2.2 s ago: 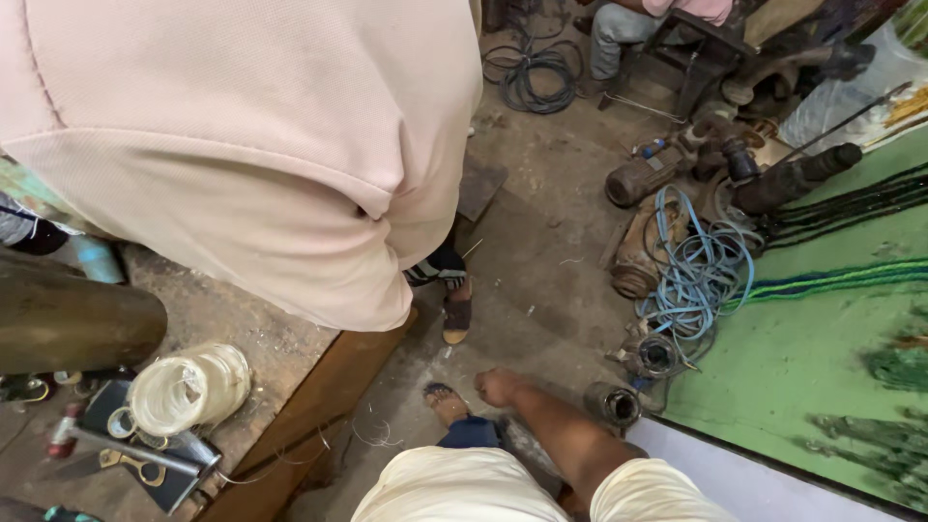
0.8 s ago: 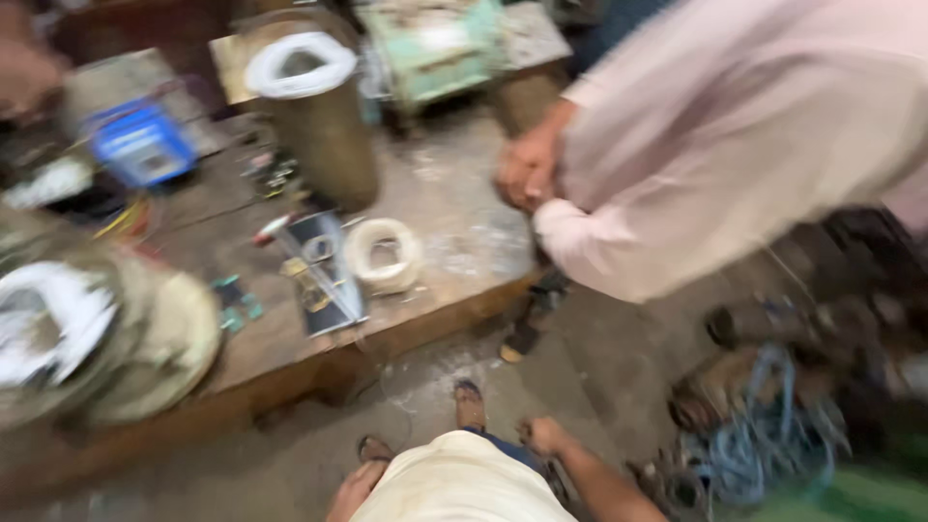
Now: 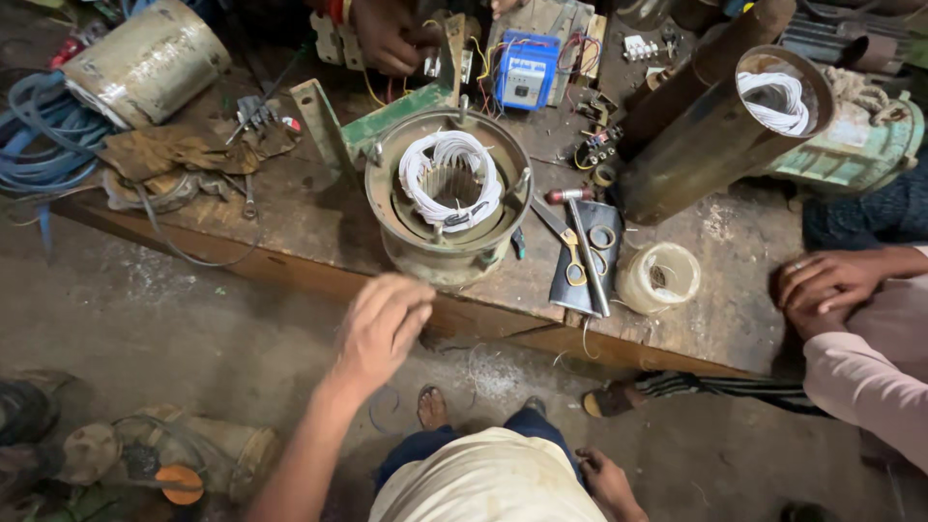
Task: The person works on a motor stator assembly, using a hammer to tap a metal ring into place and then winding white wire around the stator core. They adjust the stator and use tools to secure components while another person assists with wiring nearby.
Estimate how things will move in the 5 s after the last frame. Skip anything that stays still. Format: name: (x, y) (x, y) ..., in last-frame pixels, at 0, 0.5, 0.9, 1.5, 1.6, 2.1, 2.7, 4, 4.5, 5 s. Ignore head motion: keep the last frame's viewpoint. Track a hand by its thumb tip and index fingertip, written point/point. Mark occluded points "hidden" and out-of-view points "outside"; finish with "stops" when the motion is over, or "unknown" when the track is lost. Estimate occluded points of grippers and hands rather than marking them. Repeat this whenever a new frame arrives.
left hand: (425, 309)/(424, 293) (454, 274)/(439, 231) (367, 296)/(361, 274) (390, 329)/(373, 308) (394, 337)/(376, 316) (446, 354)/(421, 332) (505, 345)/(484, 323) (409, 301)/(397, 285) (388, 273)/(375, 260) (381, 272)/(364, 263)
right hand: (570, 447)/(567, 435) (577, 464)/(578, 449) (550, 411)/(554, 405) (563, 413)/(561, 436) (570, 414)/(569, 437) (603, 406)/(601, 421) (638, 414)/(635, 417) (594, 317)/(622, 299) (574, 302)/(604, 282) (571, 302)/(601, 282)

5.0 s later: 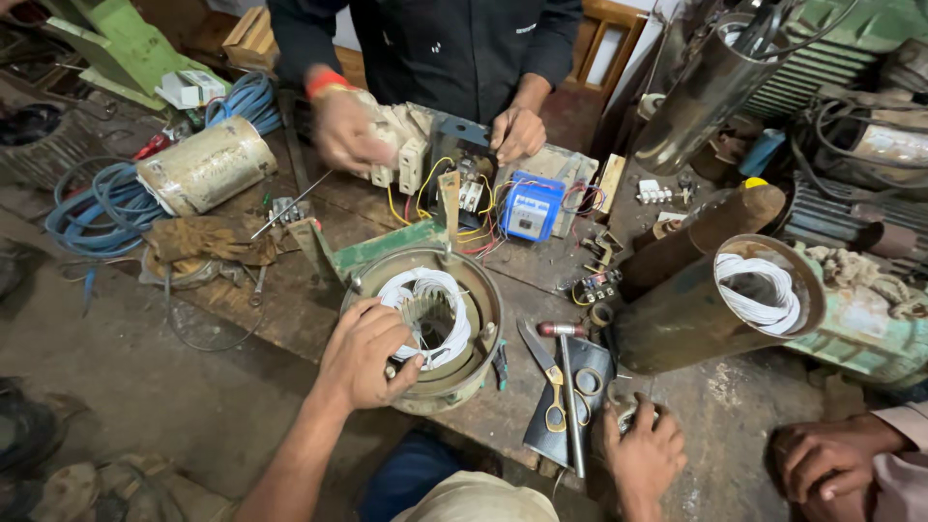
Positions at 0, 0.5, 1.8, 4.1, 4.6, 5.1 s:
left hand: (420, 359)/(406, 347) (418, 362)/(409, 349) (400, 370)/(393, 357) unknown
right hand: (608, 412)/(643, 396) (610, 413)/(645, 397) (599, 415)/(623, 406) outside outside outside

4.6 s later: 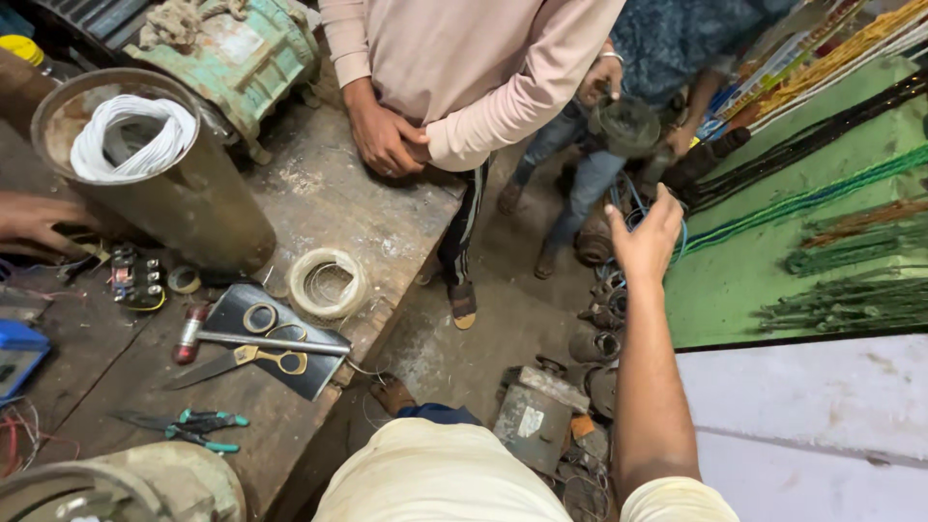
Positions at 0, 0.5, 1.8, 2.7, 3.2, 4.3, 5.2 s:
metal ring with bolt holes: (628, 128) (635, 184) outside outside outside outside outside
right hand: (607, 208)/(667, 175) (629, 214)/(648, 184) (133, 468)/(95, 431) (186, 466)/(129, 460) (180, 500)/(115, 507) outside/(252, 521) outside

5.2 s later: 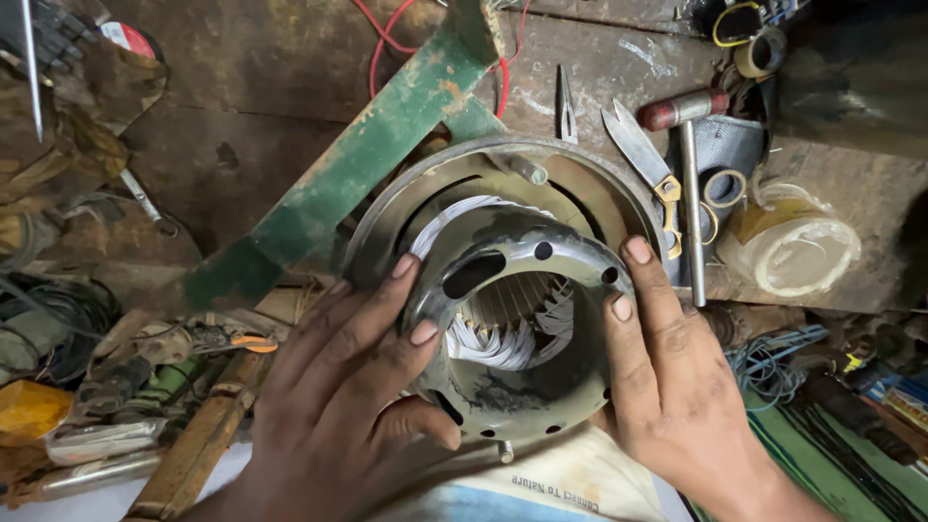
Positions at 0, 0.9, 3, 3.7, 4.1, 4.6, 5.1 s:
metal ring with bolt holes: (519, 331) (487, 284) (401, 252) (429, 247) (460, 220) (482, 230) (427, 306)
left hand: (464, 435)/(420, 330) (422, 365)/(372, 232) unknown
right hand: (611, 363)/(624, 294) (474, 378)/(553, 195) (454, 345)/(499, 193) (603, 265)/(624, 214) outside outside/(725, 35) (617, 15)/(661, 72)

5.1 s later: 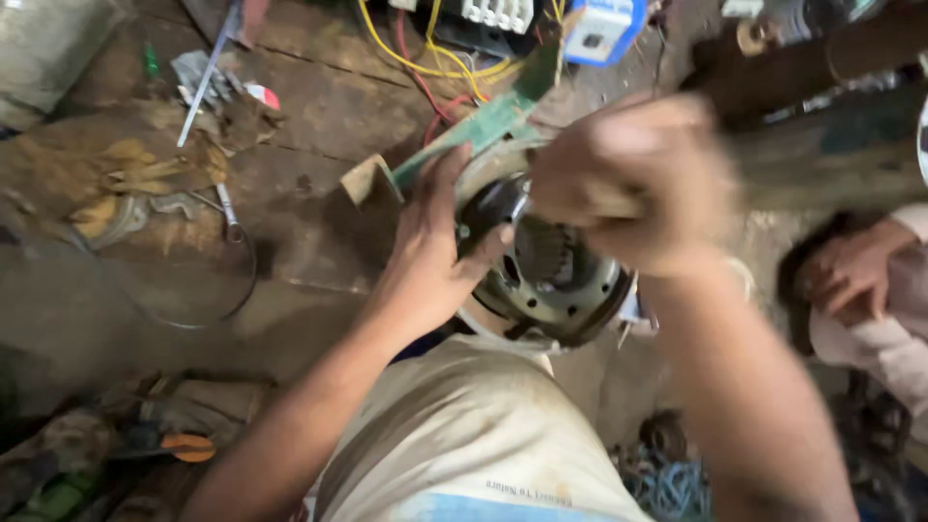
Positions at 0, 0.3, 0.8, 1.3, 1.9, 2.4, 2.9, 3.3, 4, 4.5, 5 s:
metal ring with bolt holes: (551, 258) (551, 258) (551, 258) (551, 258) (551, 258) (551, 258) (518, 249) (500, 249) (532, 265) (528, 261) (486, 206)
left hand: (510, 233)/(460, 143) (511, 228)/(459, 135) (465, 239)/(455, 183) (435, 237)/(405, 180) (380, 203)/(367, 143) (388, 217)/(368, 186) (422, 297)/(420, 277) (518, 371)/(483, 275) (548, 417)/(504, 281) (545, 411)/(498, 292) (530, 312)/(548, 232)
right hand: (598, 171)/(617, 197) (524, 109)/(553, 167) (876, 366)/(795, 381) (633, 309)/(640, 315) (572, 274)/(584, 247) (609, 252)/(631, 208) (570, 239)/(576, 180) (571, 251)/(564, 180) (617, 263)/(586, 211) (604, 284)/(575, 201) (578, 296)/(597, 216)

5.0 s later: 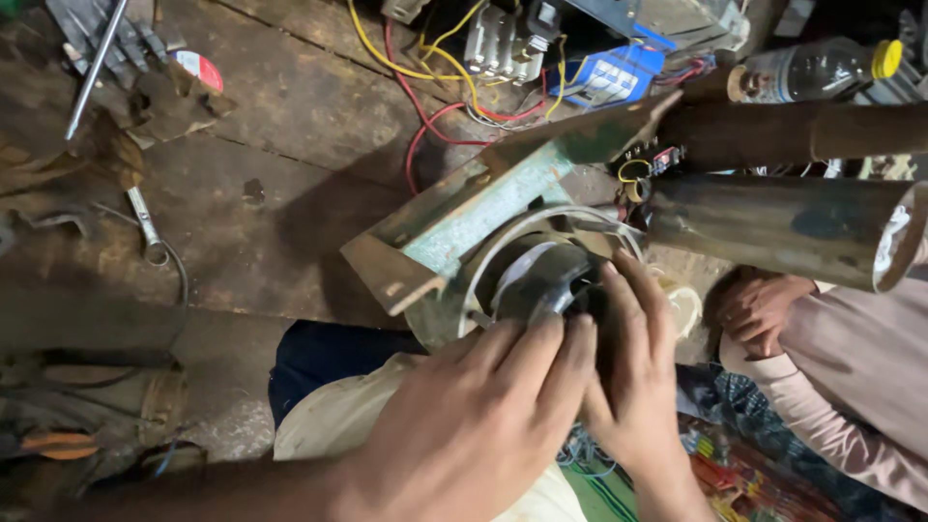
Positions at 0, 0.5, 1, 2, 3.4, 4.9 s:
metal ring with bolt holes: (558, 302) (539, 303) (461, 260) (446, 273) (450, 207) (520, 277)
small red-headed hammer with steel handle: (630, 289) (630, 289) (630, 289) (630, 289) (579, 210) (658, 258)
left hand: (562, 389)/(590, 307) (501, 272)/(494, 208) (415, 142)/(410, 123) (404, 164)/(395, 150) (432, 163)/(412, 118) (498, 235)/(450, 195)
right hand: (578, 341)/(610, 264) (528, 300)/(600, 226) (478, 264)/(542, 178) (449, 278)/(507, 176) (567, 225)/(593, 187) (695, 332)/(696, 273)

